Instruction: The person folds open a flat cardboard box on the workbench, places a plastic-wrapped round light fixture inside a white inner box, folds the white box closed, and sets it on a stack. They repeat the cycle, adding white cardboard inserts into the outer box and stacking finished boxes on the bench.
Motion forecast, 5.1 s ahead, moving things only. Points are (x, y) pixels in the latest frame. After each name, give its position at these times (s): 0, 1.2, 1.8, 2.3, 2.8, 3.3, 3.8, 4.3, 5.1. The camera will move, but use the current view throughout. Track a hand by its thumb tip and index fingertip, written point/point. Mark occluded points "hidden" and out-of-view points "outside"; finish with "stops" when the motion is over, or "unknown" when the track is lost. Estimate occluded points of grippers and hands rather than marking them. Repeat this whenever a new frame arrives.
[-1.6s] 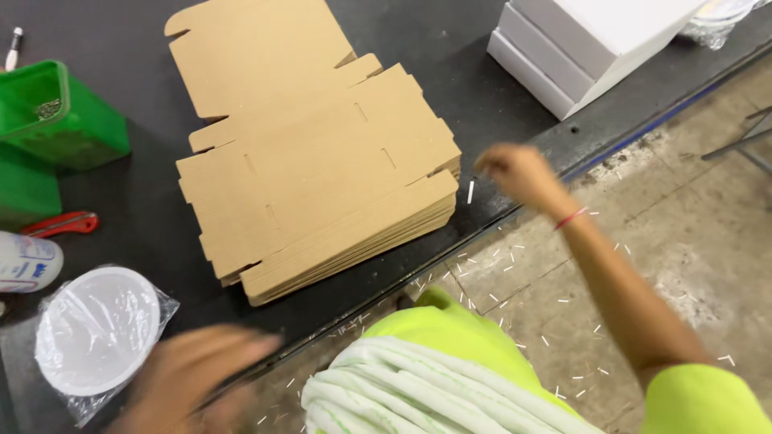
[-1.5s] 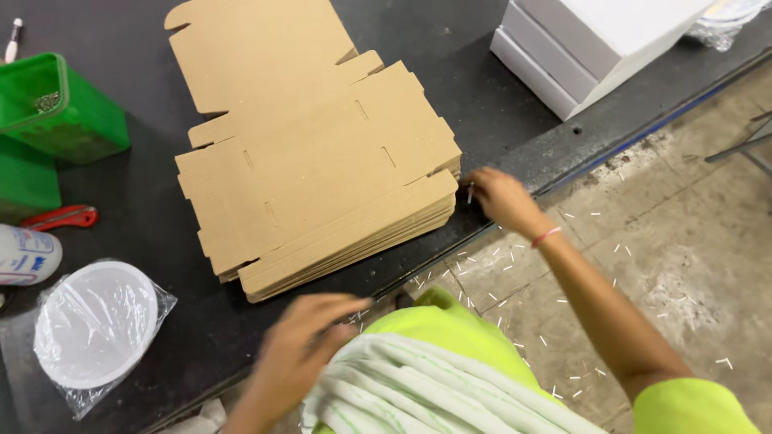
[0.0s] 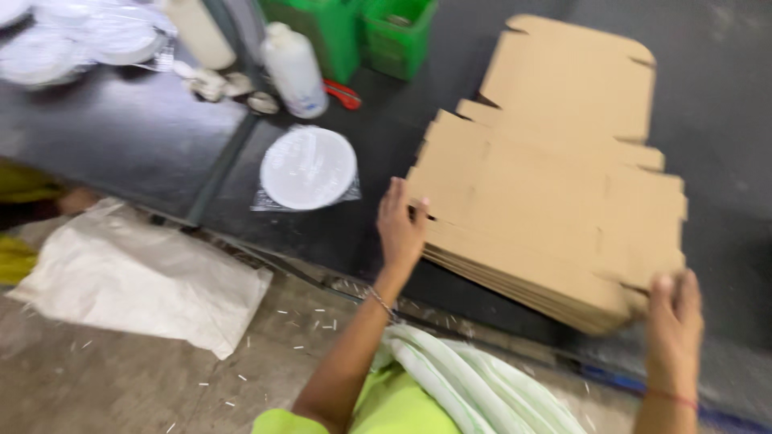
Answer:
folding cardboard box, white outside and brown inside: (543, 207) (545, 206) (532, 209) (521, 207) (523, 213) (526, 211) (536, 206) (537, 204) (540, 195)
left hand: (425, 201)/(401, 181) (490, 238)/(489, 194) (493, 136)/(472, 131) (485, 143)/(476, 118) (514, 156)/(502, 141) (497, 92)/(499, 118) (398, 197)/(406, 202) (471, 288)/(494, 258) (485, 78)/(496, 92)
right hand: (661, 282)/(683, 276) (597, 267)/(609, 259) (633, 187)/(615, 183) (594, 182)/(625, 172) (570, 175)/(578, 168) (618, 156)/(613, 167) (737, 321)/(685, 309) (529, 320)/(539, 306) (550, 271)/(541, 258)

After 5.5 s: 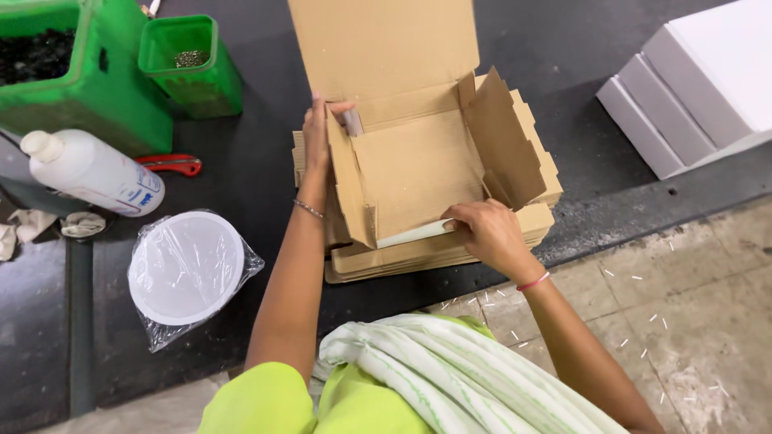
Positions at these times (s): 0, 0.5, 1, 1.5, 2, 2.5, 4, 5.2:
folding cardboard box, white outside and brown inside: (416, 166) (424, 165) (436, 167) (434, 151) (451, 132) (443, 137) (400, 137) (388, 128)
left hand: (316, 88)/(353, 103) (342, 120)/(346, 114) (381, 138)/(349, 115) (369, 145)/(341, 130) (445, 196)/(429, 177) (389, 170)/(388, 164) (439, 219)/(419, 197) (395, 169)/(384, 144)
right hand: (459, 226)/(449, 220) (436, 235)/(391, 213) (422, 244)/(420, 237) (394, 223)/(399, 197) (455, 199)/(466, 190) (428, 220)/(431, 196) (505, 164)/(467, 152) (450, 134)/(430, 124)

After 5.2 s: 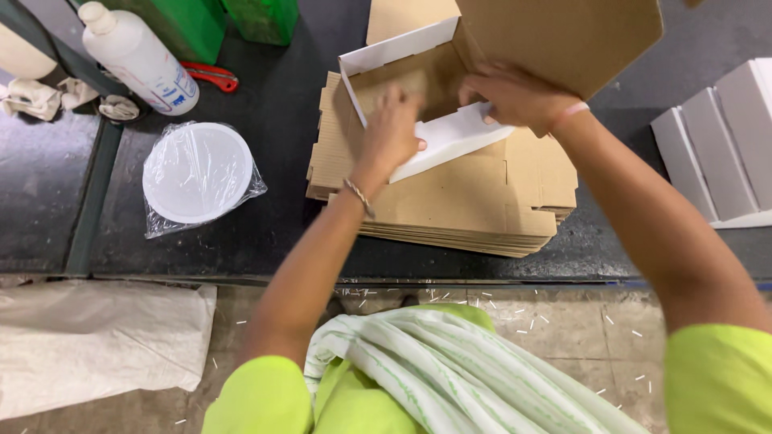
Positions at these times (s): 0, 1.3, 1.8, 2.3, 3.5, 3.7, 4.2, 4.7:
folding cardboard box, white outside and brown inside: (428, 96) (425, 117) (429, 131) (429, 131) (429, 131) (429, 131) (438, 140) (441, 147)
plastic-wrapped round white light fixture: (198, 172) (198, 172) (230, 173) (240, 99) (428, 147) stops
left hand: (423, 140)/(420, 112) (214, 140)/(121, 122) (197, 182)/(186, 193) (198, 129)/(159, 121) (70, 76)/outside (67, 59)/outside outside (373, 114)/(380, 69)
right hand: (489, 121)/(471, 104) (429, 151)/(434, 109) (296, 227)/(281, 206) (389, 154)/(347, 158) (563, 71)/(638, 7) (601, 51)/outside (555, 15)/outside (535, 135)/(534, 99)

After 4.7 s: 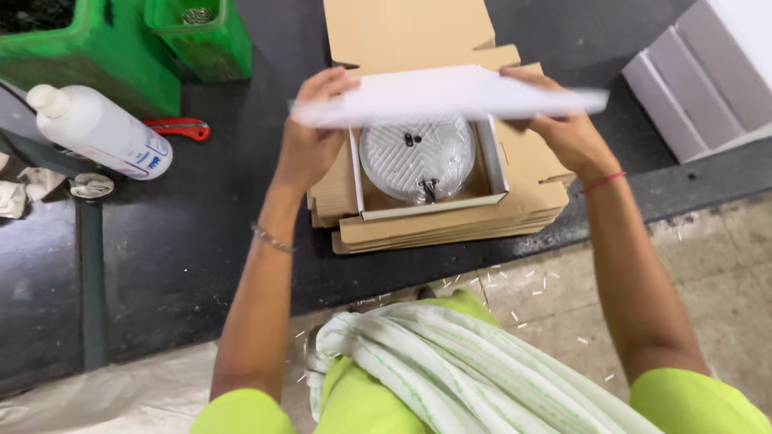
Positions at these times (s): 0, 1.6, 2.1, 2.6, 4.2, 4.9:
folding cardboard box, white outside and brown inside: (428, 147) (421, 43) (420, 44) (420, 46) hidden (470, 133)
left hand: (354, 131)/(351, 86) outside outside outside unknown
right hand: (516, 114)/(506, 79) outside outside outside (519, 177)/(506, 168) (534, 169)/(532, 170)

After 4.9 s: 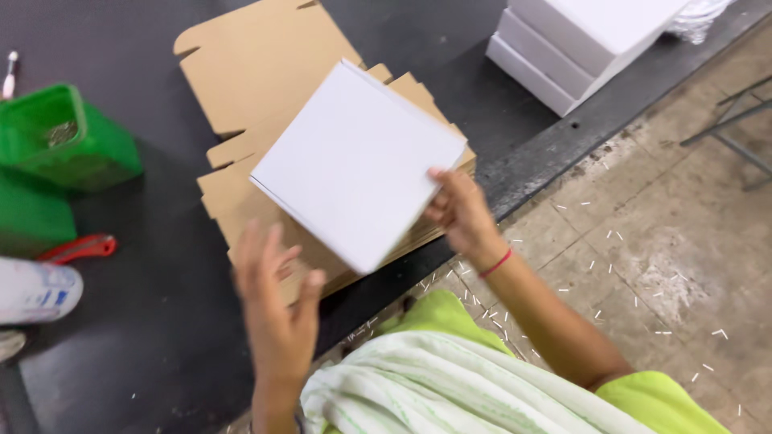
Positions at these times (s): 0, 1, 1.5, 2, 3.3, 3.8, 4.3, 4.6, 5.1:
folding cardboard box, white outside and brown inside: (358, 163) outside (479, 25) stops
folding cardboard box, white outside and brown inside: (320, 235) (320, 235) (320, 235) (320, 235) (320, 235) (323, 180) (313, 188) (315, 177) (316, 166)
left hand: (315, 272)/(276, 231) (283, 282)/(267, 270) (355, 198)/(314, 171) (521, 265)/(522, 215) (372, 260)/(349, 235) (274, 267)/(236, 260) (274, 253)/(225, 251) (248, 257)/(213, 248) (340, 229)/(293, 204)
right hand: (437, 169)/(438, 169) outside unknown

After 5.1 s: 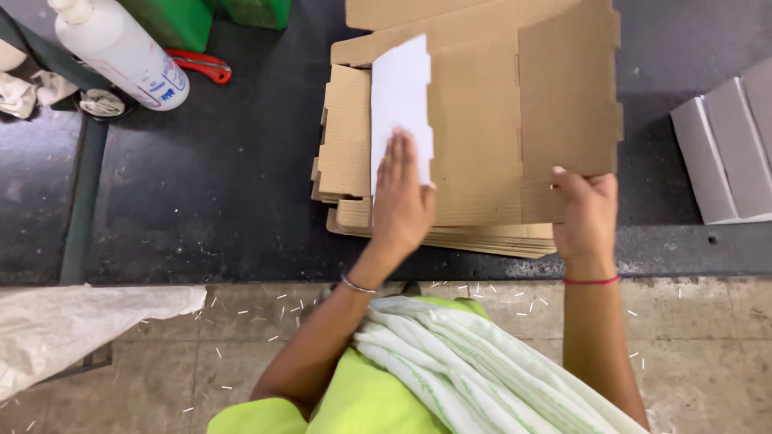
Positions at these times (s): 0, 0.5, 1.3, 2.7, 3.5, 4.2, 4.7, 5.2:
folding cardboard box, white outside and brown inside: (470, 118) (439, 133) (452, 144) (448, 139) (446, 144) (459, 125) (447, 137) (455, 132)
left hand: (424, 187)/(400, 138) (432, 170)/(408, 134) (408, 95)/(402, 59) (350, 38)/(360, 26) (390, 224)/(408, 199) (358, 0)/(383, 12) (365, 18)/(394, 49) (390, 60)/(374, 38)
right hand: (552, 173)/(559, 153) (471, 158)/(474, 142) (504, 112)/(534, 85) (603, 79)/(564, 84) (435, 258)/(441, 238) (469, 199)/(461, 189) (462, 204)/(458, 195) (438, 211)/(408, 180)

